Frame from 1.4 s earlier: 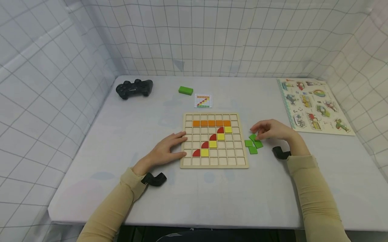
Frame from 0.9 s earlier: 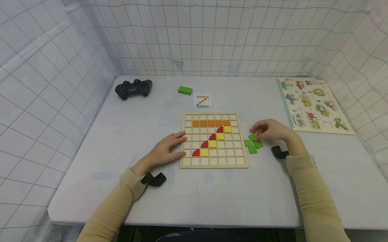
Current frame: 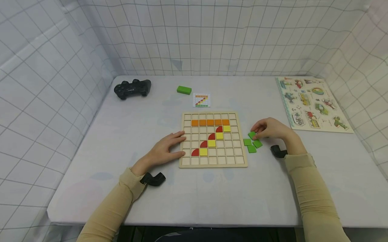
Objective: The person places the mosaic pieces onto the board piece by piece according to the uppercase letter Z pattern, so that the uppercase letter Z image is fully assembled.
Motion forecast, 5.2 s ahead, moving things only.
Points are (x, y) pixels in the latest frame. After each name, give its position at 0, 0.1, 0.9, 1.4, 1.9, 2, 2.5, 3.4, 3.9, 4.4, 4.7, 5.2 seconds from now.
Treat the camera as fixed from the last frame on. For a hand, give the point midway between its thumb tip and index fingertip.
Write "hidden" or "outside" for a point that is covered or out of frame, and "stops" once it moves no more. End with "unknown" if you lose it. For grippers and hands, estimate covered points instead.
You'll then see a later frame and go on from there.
green square mosaic tile: (252, 135) (252, 135) (235, 132) (208, 144) (194, 156) (194, 157) (194, 160) stops
right hand: (246, 135) (246, 135) (230, 132) (203, 143) (190, 154) (190, 155) (190, 158) (190, 158) (213, 138) (238, 131) (241, 133) (240, 138)

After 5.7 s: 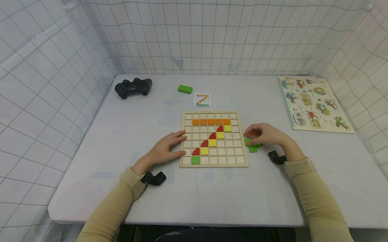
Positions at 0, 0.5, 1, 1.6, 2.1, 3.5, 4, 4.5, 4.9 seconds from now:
green square mosaic tile: (247, 142) (247, 141) (248, 141) (248, 140) (247, 139) (206, 156) (205, 160) stops
right hand: (239, 140) (239, 140) (241, 140) (242, 141) (242, 139) (201, 153) (201, 157) (202, 159) (205, 158)

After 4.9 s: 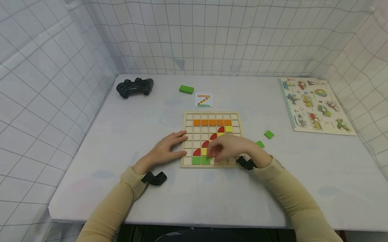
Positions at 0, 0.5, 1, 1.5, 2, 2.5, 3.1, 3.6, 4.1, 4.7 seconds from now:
green square mosaic tile: (269, 134) (269, 134) (269, 134) (269, 134) (268, 133) (268, 134) (267, 134) (265, 132) (249, 132) (219, 144)
right hand: (206, 158) (227, 141) (248, 136) (257, 130) (260, 131) (262, 133) (260, 134) (257, 133) (243, 131) (214, 143)

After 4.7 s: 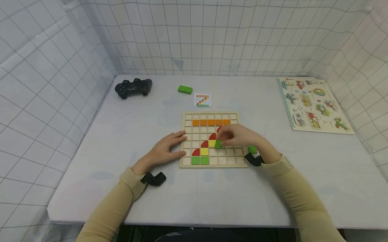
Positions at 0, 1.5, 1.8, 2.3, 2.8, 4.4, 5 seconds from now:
green square mosaic tile: (218, 144) (214, 160) stops
right hand: (213, 143) (211, 155) (220, 144) (245, 135) (250, 138) (252, 143) (251, 143)

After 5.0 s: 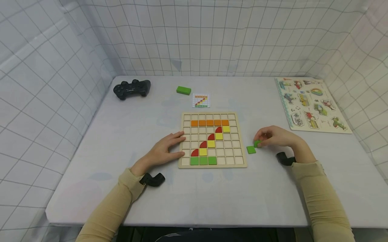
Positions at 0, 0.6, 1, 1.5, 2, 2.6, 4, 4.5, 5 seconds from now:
green square mosaic tile: (256, 143) (244, 140) (230, 145) (222, 154) (221, 159) stops
right hand: (250, 143) (238, 140) (224, 144) (217, 153) (216, 157) (217, 159) (243, 147) stops

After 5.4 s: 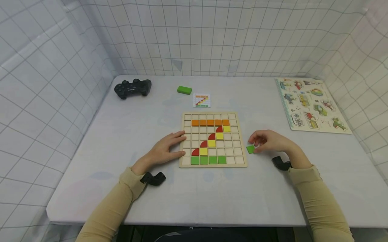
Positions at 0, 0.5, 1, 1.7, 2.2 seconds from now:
green square mosaic tile: (251, 149) (251, 149) (246, 147) (229, 155) (231, 160)
right hand: (245, 147) (245, 149) (240, 146) (225, 155) (225, 158)

